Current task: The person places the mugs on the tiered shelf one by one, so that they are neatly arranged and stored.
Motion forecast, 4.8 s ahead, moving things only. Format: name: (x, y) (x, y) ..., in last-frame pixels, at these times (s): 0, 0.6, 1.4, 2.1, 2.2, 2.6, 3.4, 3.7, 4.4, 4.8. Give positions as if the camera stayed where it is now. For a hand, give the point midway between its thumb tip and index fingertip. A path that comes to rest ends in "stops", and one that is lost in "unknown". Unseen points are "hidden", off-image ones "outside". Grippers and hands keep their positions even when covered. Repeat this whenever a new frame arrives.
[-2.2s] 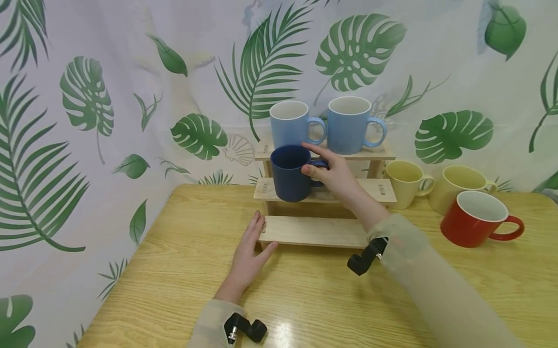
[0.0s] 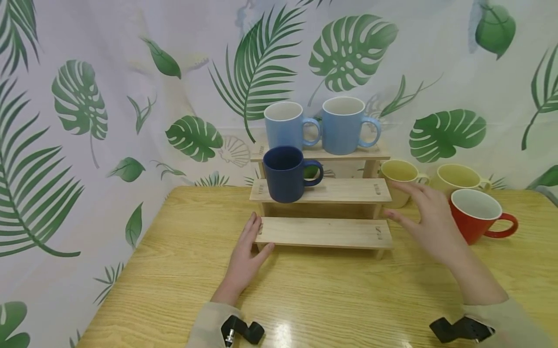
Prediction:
right hand: (386, 197) (421, 201) (453, 200) (489, 205) (491, 207) (496, 208) (489, 205) stops

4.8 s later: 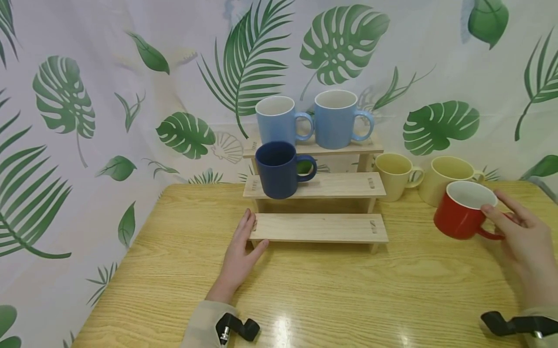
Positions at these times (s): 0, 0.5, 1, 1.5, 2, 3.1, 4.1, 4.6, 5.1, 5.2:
red mug with white inside: (465, 210) (459, 211) (448, 209) (435, 200) (421, 184) (376, 170) (362, 168) (345, 167) (340, 168) (340, 168)
right hand: (480, 197) (476, 196) (467, 195) (458, 187) (447, 174) (397, 158) (384, 154) (365, 153) (360, 153) (359, 153)

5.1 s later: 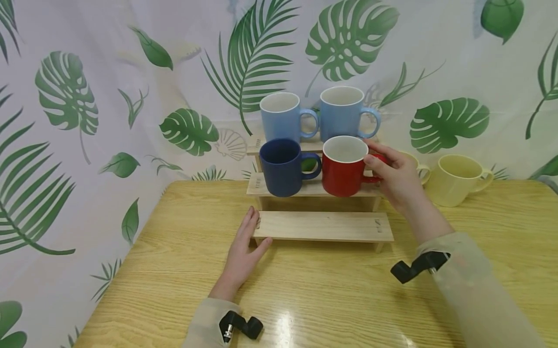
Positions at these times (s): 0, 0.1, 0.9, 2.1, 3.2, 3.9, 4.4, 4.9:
pale yellow mug: (410, 162) (410, 162) (410, 162) (410, 162) (397, 179) (402, 184) (403, 192) (409, 204)
right hand: (366, 151) (365, 151) (388, 158) (403, 161) (400, 167) (406, 173) (408, 178) (412, 187)

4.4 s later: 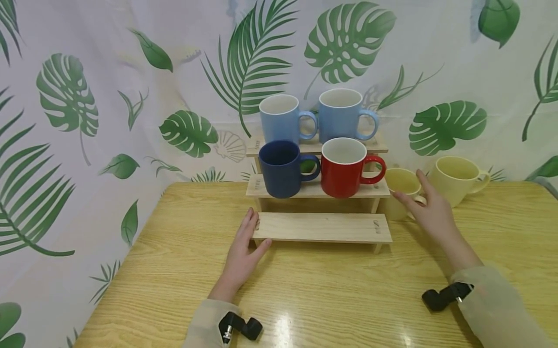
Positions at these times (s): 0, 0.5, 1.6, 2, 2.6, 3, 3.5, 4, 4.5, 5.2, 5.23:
pale yellow mug: (399, 192) (403, 202) (415, 205) (420, 199) (396, 214) (384, 214) (371, 213) (359, 216) (328, 215) (306, 214) (305, 214)
right hand: (406, 179) (410, 188) (428, 189) (437, 184) (412, 195) (401, 196) (387, 198) (376, 201) (345, 201) (324, 200) (323, 200)

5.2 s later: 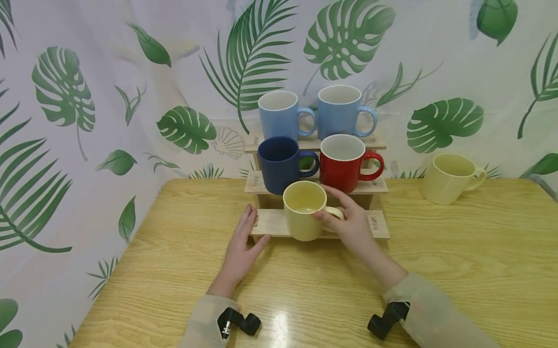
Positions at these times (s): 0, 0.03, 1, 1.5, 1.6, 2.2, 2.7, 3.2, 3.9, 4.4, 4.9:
pale yellow mug: (304, 211) (303, 211) (283, 214) stops
pale yellow mug: (448, 179) (448, 179) (448, 179) (448, 179) (448, 179) (448, 179) (448, 179) (450, 178) (442, 182) (438, 191) (442, 197)
right hand: (323, 197) (322, 197) (303, 199) (324, 213) (332, 215) (402, 193) (457, 163) (457, 166) (449, 171) (443, 179) (439, 187)

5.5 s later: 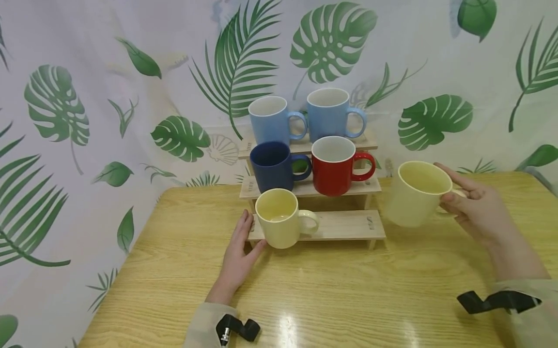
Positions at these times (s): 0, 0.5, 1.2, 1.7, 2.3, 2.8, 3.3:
pale yellow mug: (417, 194) (371, 217) (343, 216) stops
right hand: (433, 179) (386, 199) (359, 199) stops

